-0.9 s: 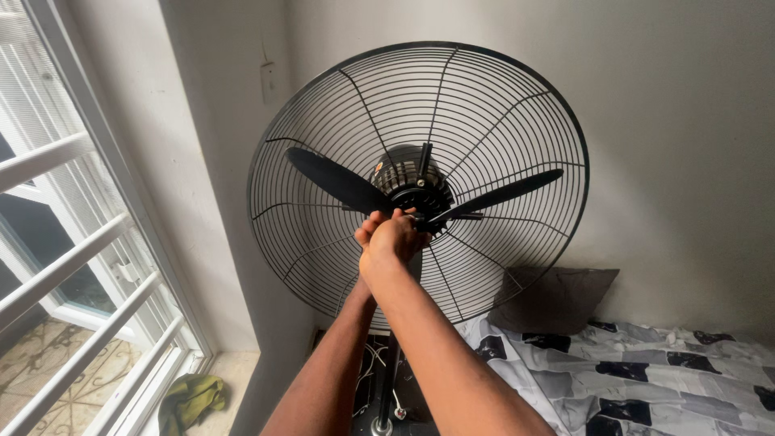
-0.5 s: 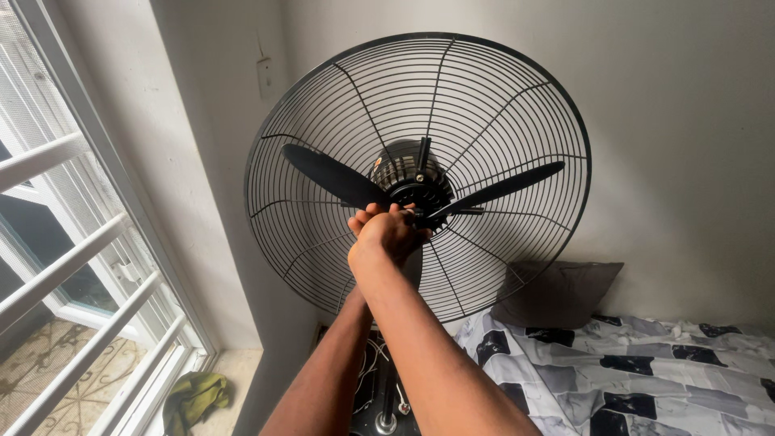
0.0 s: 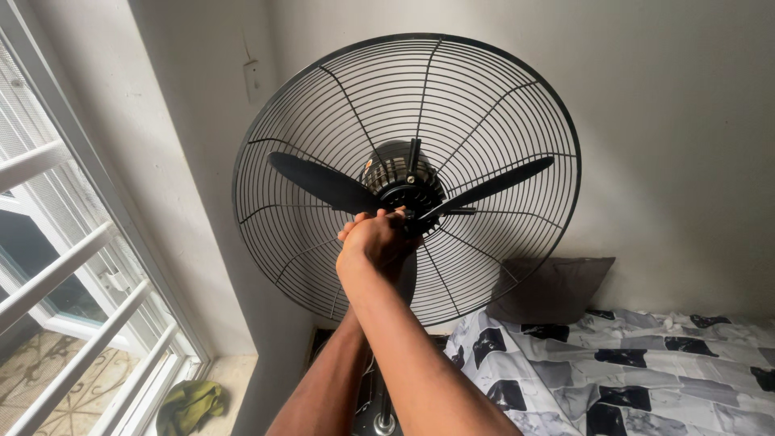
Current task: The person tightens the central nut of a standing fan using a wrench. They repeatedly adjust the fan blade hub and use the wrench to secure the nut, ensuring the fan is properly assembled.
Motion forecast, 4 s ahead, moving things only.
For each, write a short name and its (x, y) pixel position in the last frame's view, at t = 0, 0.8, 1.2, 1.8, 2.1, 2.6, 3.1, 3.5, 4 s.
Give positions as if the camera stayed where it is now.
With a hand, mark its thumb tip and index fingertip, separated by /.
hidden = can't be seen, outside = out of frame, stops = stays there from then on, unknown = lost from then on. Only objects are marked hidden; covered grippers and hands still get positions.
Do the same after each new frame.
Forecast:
silver wrench: hidden (398, 222) (391, 259) outside outside outside outside outside outside
black three-blade fan propeller: (403, 222) (403, 224) (402, 226) (376, 234) stops
left hand: (389, 247)/(394, 230) (398, 243)/(389, 231) (379, 265)/(371, 240) (282, 424)/(297, 433) outside outside outside outside outside
right hand: (406, 217)/(382, 213) (392, 219)/(375, 217) (398, 237)/(372, 244) (304, 423)/(311, 403) outside outside outside outside outside

